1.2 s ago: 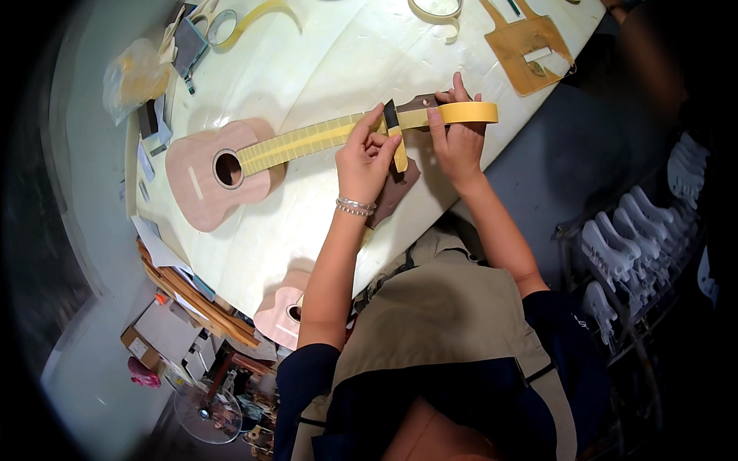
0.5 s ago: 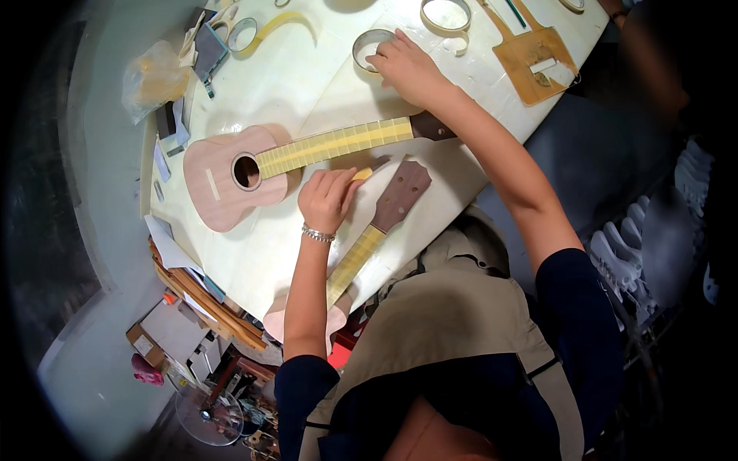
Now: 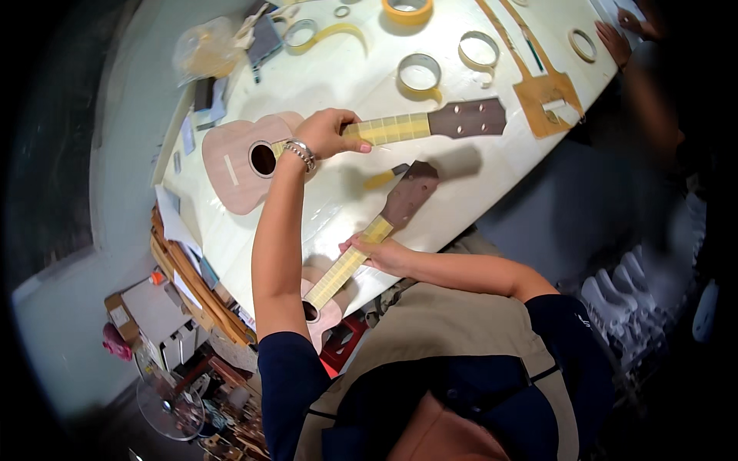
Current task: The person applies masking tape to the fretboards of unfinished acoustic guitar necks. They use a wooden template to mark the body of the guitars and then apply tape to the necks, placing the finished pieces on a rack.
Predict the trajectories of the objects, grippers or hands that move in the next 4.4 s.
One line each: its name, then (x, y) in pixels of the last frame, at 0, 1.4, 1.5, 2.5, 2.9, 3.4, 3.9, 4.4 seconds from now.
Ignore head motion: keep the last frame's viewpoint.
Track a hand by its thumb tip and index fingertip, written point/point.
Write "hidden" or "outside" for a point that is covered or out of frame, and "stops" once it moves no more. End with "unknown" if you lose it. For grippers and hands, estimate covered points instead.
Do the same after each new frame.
wooden ukulele with yellow-taped fretboard: (284, 152) (297, 322) (300, 335) outside outside outside outside outside
wooden ukulele with yellow-taped fretboard: (325, 290) (335, 314) (336, 329) outside outside outside outside outside
left hand: (366, 148)/(356, 132) (224, 347)/(212, 320) (234, 363)/(220, 336) (592, 380)/(589, 377) (601, 376)/(600, 371) (536, 454)/(545, 457) (524, 442)/(531, 451) (574, 436)/(587, 434)
right hand: (356, 238)/(348, 242) (258, 305)/(217, 286) (265, 322)/(220, 305) outside outside outside outside outside

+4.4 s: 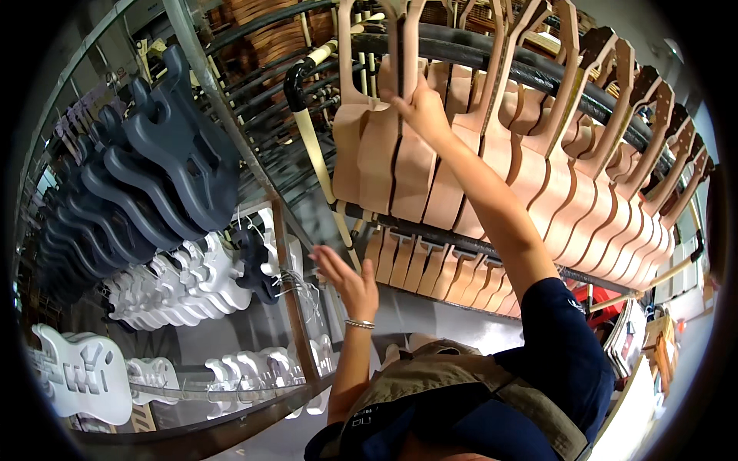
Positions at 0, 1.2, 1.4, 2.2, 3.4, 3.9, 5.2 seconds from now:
wooden ukulele with bare dark fretboard: (378, 144) (614, 429) (610, 444) (617, 450) stops
wooden ukulele with bare dark fretboard: (413, 156) hidden outside outside stops
left hand: (372, 259)/(325, 247) (609, 427)/(631, 401) (615, 435)/(628, 422) outside outside outside outside

